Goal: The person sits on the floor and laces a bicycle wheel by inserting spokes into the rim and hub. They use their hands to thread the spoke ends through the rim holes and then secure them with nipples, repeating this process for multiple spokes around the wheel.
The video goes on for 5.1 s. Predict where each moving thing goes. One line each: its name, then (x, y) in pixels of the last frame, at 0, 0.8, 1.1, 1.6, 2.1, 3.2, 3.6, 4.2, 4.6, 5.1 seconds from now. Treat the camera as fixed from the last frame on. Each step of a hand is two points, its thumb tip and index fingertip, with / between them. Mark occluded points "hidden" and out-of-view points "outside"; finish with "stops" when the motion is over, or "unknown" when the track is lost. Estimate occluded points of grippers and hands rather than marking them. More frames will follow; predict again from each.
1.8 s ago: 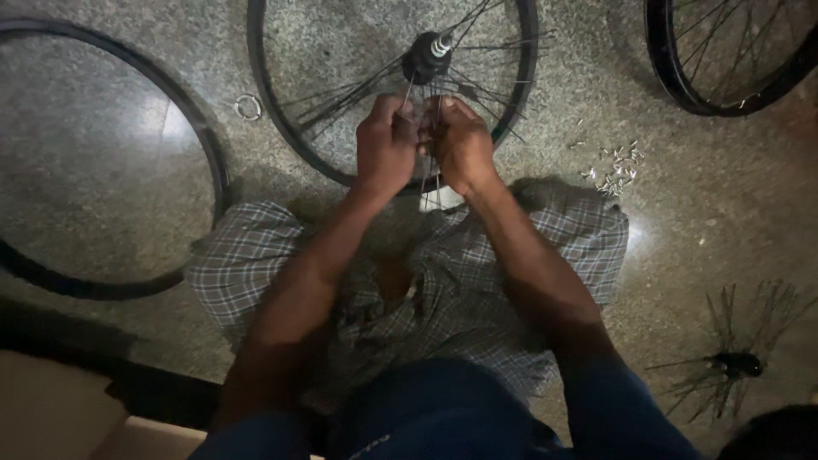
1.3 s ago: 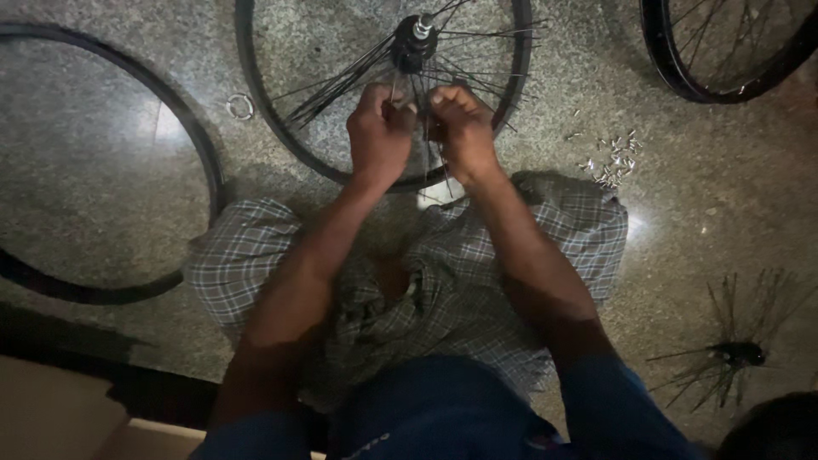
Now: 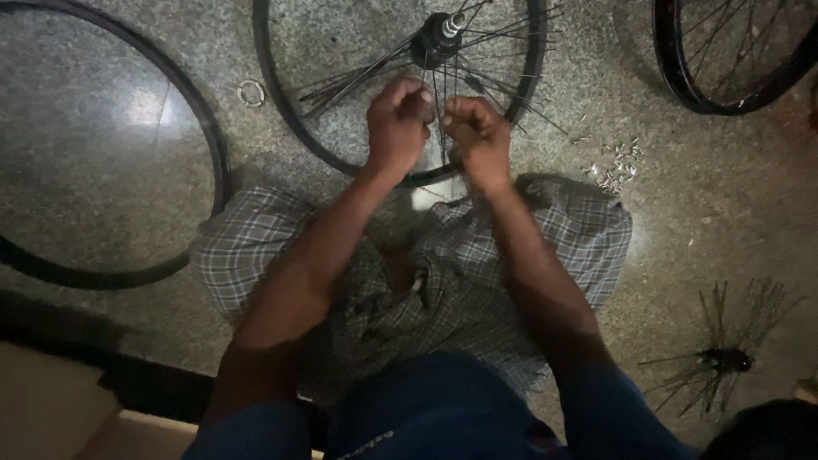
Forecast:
black bicycle rim: (399, 38) (399, 38) (399, 38) (398, 61) (401, 76) (408, 95) (413, 95) (411, 87) (405, 80) (403, 78)
black wheel hub with loose spokes: (436, 41) (445, 47) (447, 56) (435, 59) (434, 74) hidden hidden (426, 80) stops
left hand: (425, 91)/(429, 95) (442, 100)/(441, 101) (427, 140)/(427, 126) (417, 182)/(414, 182) (406, 201)/(429, 180) (411, 177)/(415, 167) (417, 130)/(419, 131) (417, 173)/(404, 157) (407, 176)/(395, 164) (410, 180)/(396, 168)
right hand: (448, 117)/(448, 104) (446, 126)/(441, 128) (440, 138)/(447, 138) (435, 138)/(450, 138) (440, 128)/(453, 124) (446, 73)/(449, 88) (442, 69)/(447, 82) (443, 90)/(450, 94) (443, 98)/(450, 100) (440, 96)/(451, 103)

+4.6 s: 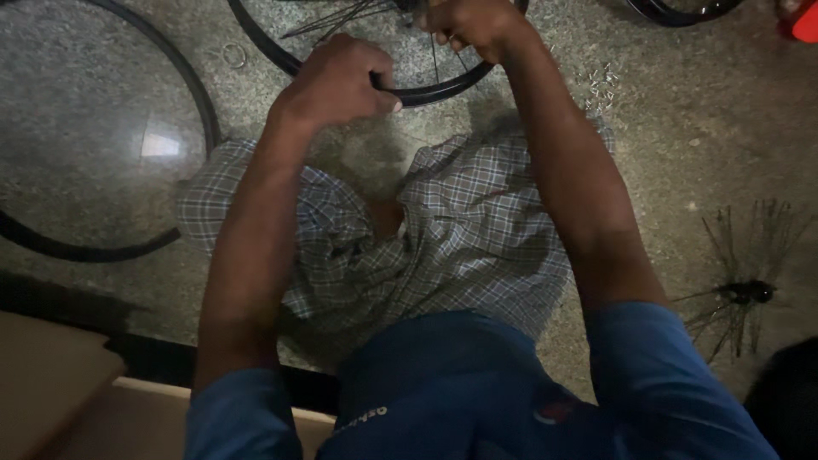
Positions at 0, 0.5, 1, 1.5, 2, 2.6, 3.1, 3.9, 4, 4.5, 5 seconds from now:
black bicycle rim: (380, 6) (378, 1) outside outside outside (412, 10) (406, 7) outside outside outside outside
black wheel hub with loose spokes: (409, 5) (404, 2) outside outside (390, 21) outside (397, 6) outside outside hidden hidden
left hand: (394, 106)/(379, 93) (397, 108)/(381, 96) (391, 109)/(383, 96) (382, 118)/(395, 102) (408, 118)/(405, 104) (424, 126)/(417, 122) (419, 132)/(423, 110) (403, 104)/(406, 92) (391, 67)/(400, 54) (374, 31)/(383, 16) (400, 69)/(414, 23)
right hand: (422, 24)/(430, 27) (418, 22)/(432, 29) (423, 32)/(438, 35) (428, 79)/(429, 53) (417, 95)/(423, 80) (417, 80)/(420, 62) (416, 75)/(415, 70) outside/(434, 5) outside unknown

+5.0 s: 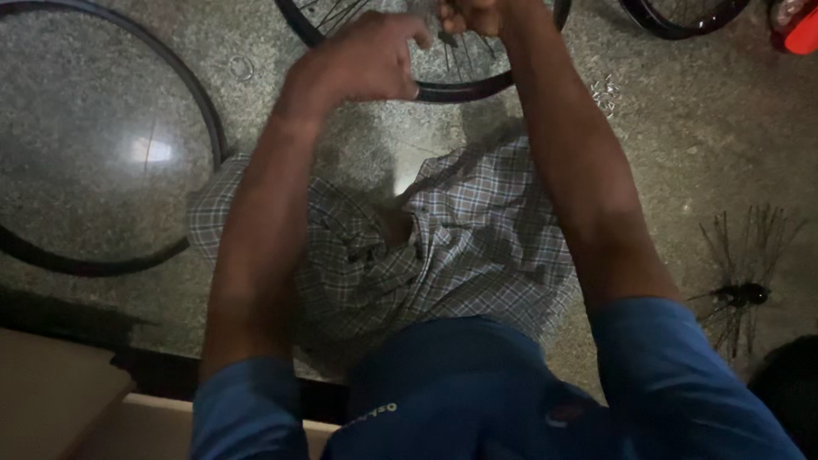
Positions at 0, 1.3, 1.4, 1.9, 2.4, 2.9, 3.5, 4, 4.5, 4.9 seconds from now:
black bicycle rim: (422, 6) outside outside outside outside outside outside outside outside outside
left hand: (410, 92)/(424, 50) (396, 83)/(417, 75) (396, 81)/(418, 69) (393, 97)/(415, 86) stops
right hand: outside outside/(427, 4) outside/(423, 5) outside/(424, 0) outside/(425, 16) (416, 3)/(419, 19) (415, 0)/(419, 19) (416, 3)/(420, 18) (413, 5)/(414, 16) outside/(416, 12)

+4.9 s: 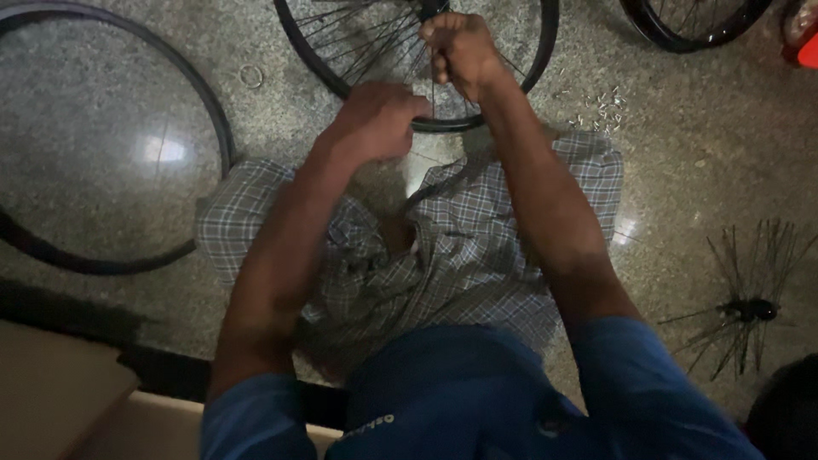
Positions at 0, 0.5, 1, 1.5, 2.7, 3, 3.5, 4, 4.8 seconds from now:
black bicycle rim: (417, 13) (421, 11) (419, 11) (417, 13) (412, 9) (413, 12) (410, 12) (421, 9) (394, 33)
black wheel hub with loose spokes: (432, 6) (435, 8) (424, 3) (418, 2) outside (417, 4) (417, 4) (413, 23) (419, 59)
left hand: (401, 127)/(422, 118) (405, 133)/(418, 128) (405, 120)/(425, 114) (407, 114)/(429, 107) (403, 119)/(434, 109) (404, 120)/(435, 107) (408, 124)/(434, 113) (416, 119)/(443, 108) (421, 161)/(422, 149)
right hand: (424, 27)/(427, 41) (424, 33)/(424, 42) (427, 31)/(436, 43) (426, 31)/(435, 43) (421, 33)/(428, 45) (420, 32)/(428, 45) (426, 34)/(429, 46) (424, 55)/(424, 59) (439, 115)/(437, 105)

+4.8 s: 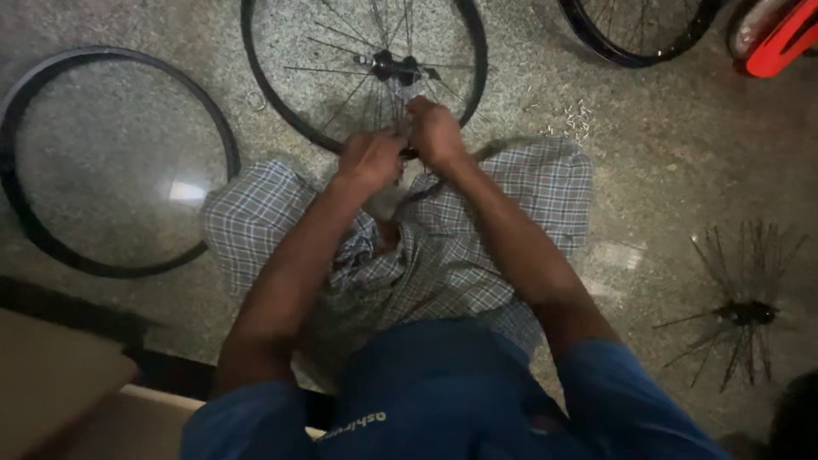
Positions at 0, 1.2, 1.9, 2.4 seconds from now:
black bicycle rim: (364, 41) (344, 69) stops
black wheel hub with loose spokes: (395, 68) (382, 81) (372, 80) (374, 80)
left hand: (398, 162)/(399, 151) (399, 116)/(383, 114) (388, 120)/(384, 120) (381, 92)/(351, 55)
right hand: (416, 120)/(414, 110) (410, 136)/(407, 125) (408, 140)/(402, 124) (401, 142)/(404, 125)

